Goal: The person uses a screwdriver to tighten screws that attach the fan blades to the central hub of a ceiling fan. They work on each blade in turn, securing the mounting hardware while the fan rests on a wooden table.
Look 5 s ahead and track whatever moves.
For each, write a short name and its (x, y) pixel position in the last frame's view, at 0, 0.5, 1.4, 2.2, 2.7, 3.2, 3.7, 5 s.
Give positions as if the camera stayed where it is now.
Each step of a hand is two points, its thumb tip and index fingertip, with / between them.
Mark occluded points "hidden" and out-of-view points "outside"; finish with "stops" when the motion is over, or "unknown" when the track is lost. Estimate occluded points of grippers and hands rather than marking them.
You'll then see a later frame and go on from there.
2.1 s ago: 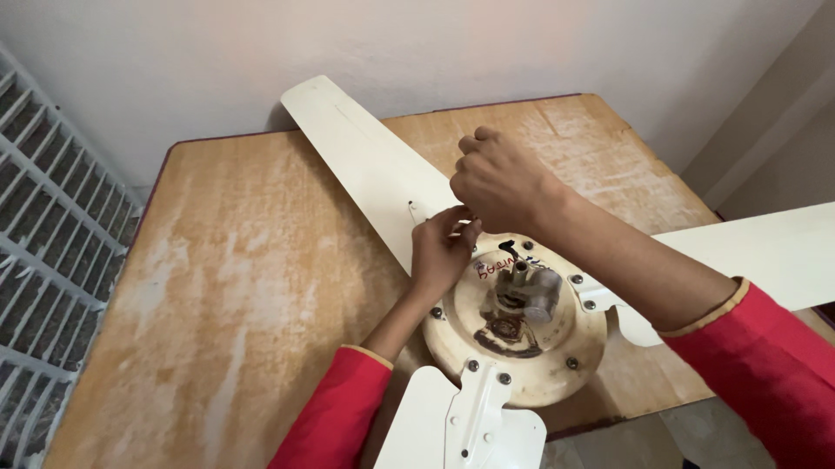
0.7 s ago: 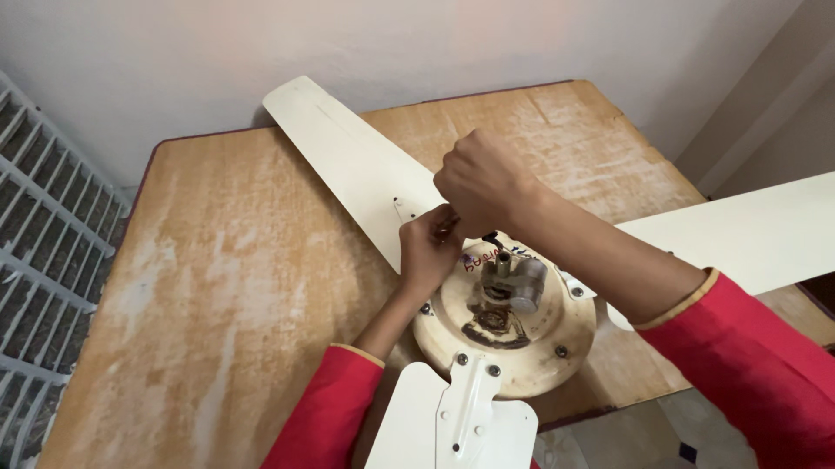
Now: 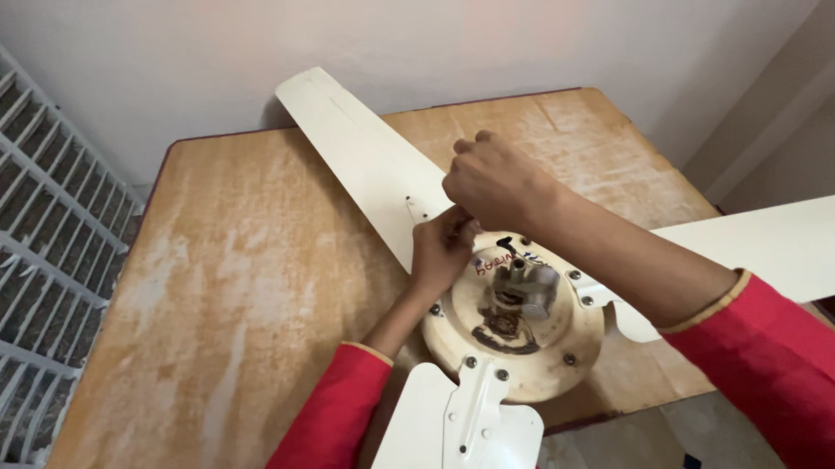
right hand: (478, 219)/(483, 195) (479, 211)/(480, 197) (487, 207)/(496, 204) (470, 200)/(469, 186) (479, 174)/(465, 159) (474, 167)/(478, 142) (472, 180)/(466, 153) (472, 185)/(476, 157)

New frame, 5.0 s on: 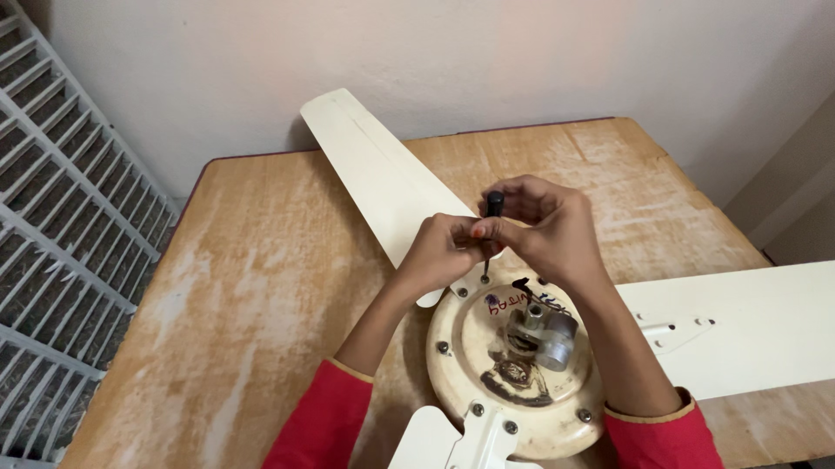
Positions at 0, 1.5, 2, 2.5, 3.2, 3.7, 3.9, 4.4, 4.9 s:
right hand: (483, 223)/(488, 195) (489, 219)/(495, 189) (491, 212)/(496, 187) (490, 218)/(492, 193) (498, 209)/(491, 186) (500, 206)/(481, 183) (490, 215)/(491, 189) (496, 210)/(481, 190) (494, 205)/(477, 176)

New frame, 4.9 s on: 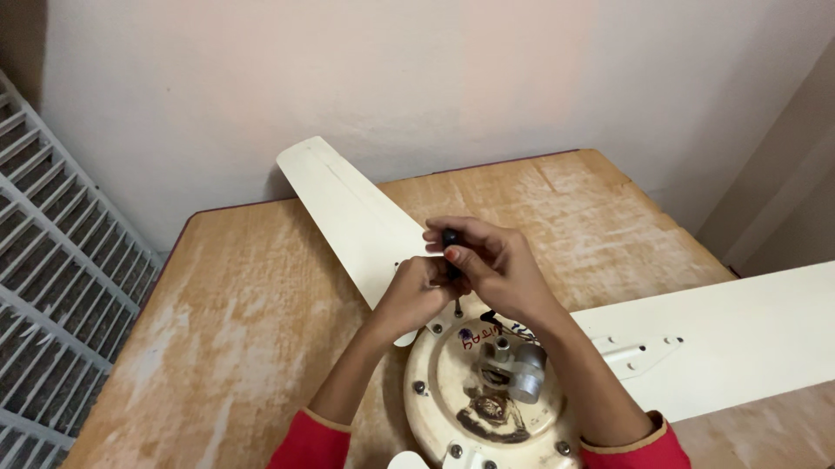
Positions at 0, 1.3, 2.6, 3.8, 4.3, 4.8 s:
left hand: (462, 282)/(466, 274) (458, 275)/(464, 272) (455, 282)/(465, 276) (453, 289)/(464, 286) (442, 289)/(457, 282) (450, 291)/(462, 289)
right hand: (448, 248)/(431, 221) (449, 258)/(456, 233) (448, 258)/(453, 229) (438, 268)/(429, 251) (435, 255)/(425, 226) (448, 258)/(438, 239)

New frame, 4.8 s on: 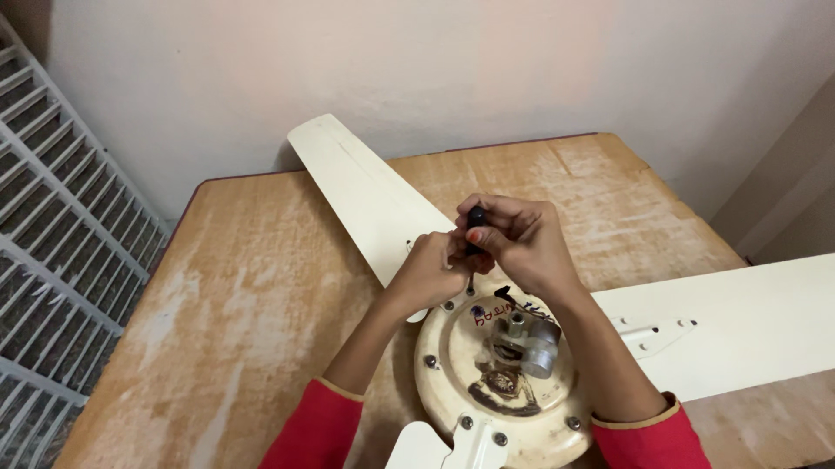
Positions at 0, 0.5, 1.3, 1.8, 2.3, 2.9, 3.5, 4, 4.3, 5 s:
black-handled screwdriver: (472, 249) (473, 246) (476, 248) (476, 246) (476, 245) (473, 246) (474, 247) (478, 242) (479, 240) (568, 188)
left hand: (470, 266)/(481, 265) (464, 272)/(478, 265) (472, 265)/(485, 269) (473, 263)/(481, 268) (462, 263)/(479, 269) (459, 267)/(480, 266) (462, 273)/(479, 270) (461, 275)/(480, 265) (462, 271)/(487, 257) (495, 229)/(499, 211)
right hand: (472, 232)/(462, 212) (472, 223)/(461, 208) (477, 232)/(457, 208) (470, 227)/(466, 215) (471, 232)/(474, 206) (473, 227)/(463, 213) (478, 226)/(467, 216) (480, 226)/(472, 209) (484, 219)/(478, 205) (586, 171)/(603, 152)

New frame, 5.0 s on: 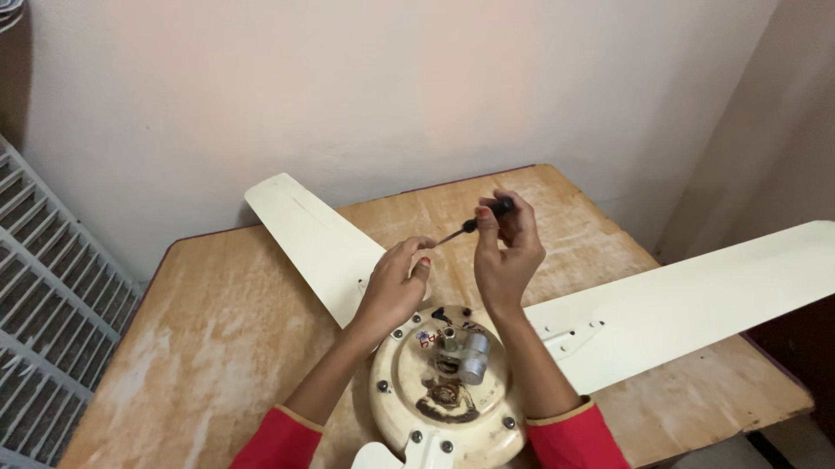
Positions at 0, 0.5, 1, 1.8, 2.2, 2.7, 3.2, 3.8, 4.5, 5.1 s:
black-handled screwdriver: (474, 223) (508, 249) (544, 246) (518, 260) (521, 263) (519, 268) (527, 269) (519, 282) (505, 284) (497, 289)
cream three-blade ceiling fan: (447, 384) (444, 392) (449, 401) (453, 389) (450, 395) (449, 404) stops
left hand: (424, 262)/(429, 246) (449, 262)/(451, 270) (458, 280)/(461, 288) (454, 301)/(466, 307) (456, 316)/(455, 305) (447, 336)/(455, 316) (456, 318)/(447, 314) (497, 301)/(501, 293) (485, 305)/(492, 292) (481, 311)/(487, 299)
right hand: (485, 208)/(496, 192) (529, 239)/(543, 226) (573, 225)/(586, 203) (532, 243)/(546, 243) (538, 243)/(550, 245) (533, 251)/(547, 239) (543, 257)/(555, 247) (539, 261)/(543, 236) (521, 265)/(525, 239) (512, 272)/(509, 243)

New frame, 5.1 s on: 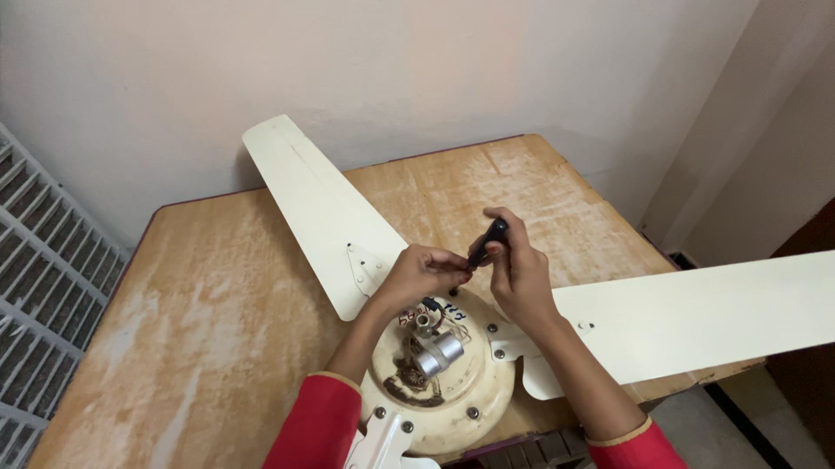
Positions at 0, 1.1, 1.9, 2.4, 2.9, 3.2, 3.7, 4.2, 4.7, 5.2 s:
black-handled screwdriver: (478, 257) (447, 236) (450, 245) (439, 248) (442, 243) (442, 243) (441, 244) (443, 245) stops
left hand: (462, 277)/(469, 266) (448, 262)/(455, 266) (448, 270)/(457, 274) (446, 266)/(450, 263) (449, 266)/(454, 262) (449, 265)/(454, 263) stops
right hand: (491, 239)/(489, 211) (434, 207)/(426, 208) (449, 225)/(433, 211) (430, 238)/(423, 216) (439, 216)/(425, 206) (434, 216)/(426, 205) (434, 222)/(419, 202) (436, 228)/(428, 216) (427, 216)/(425, 200) (441, 227)/(435, 206)

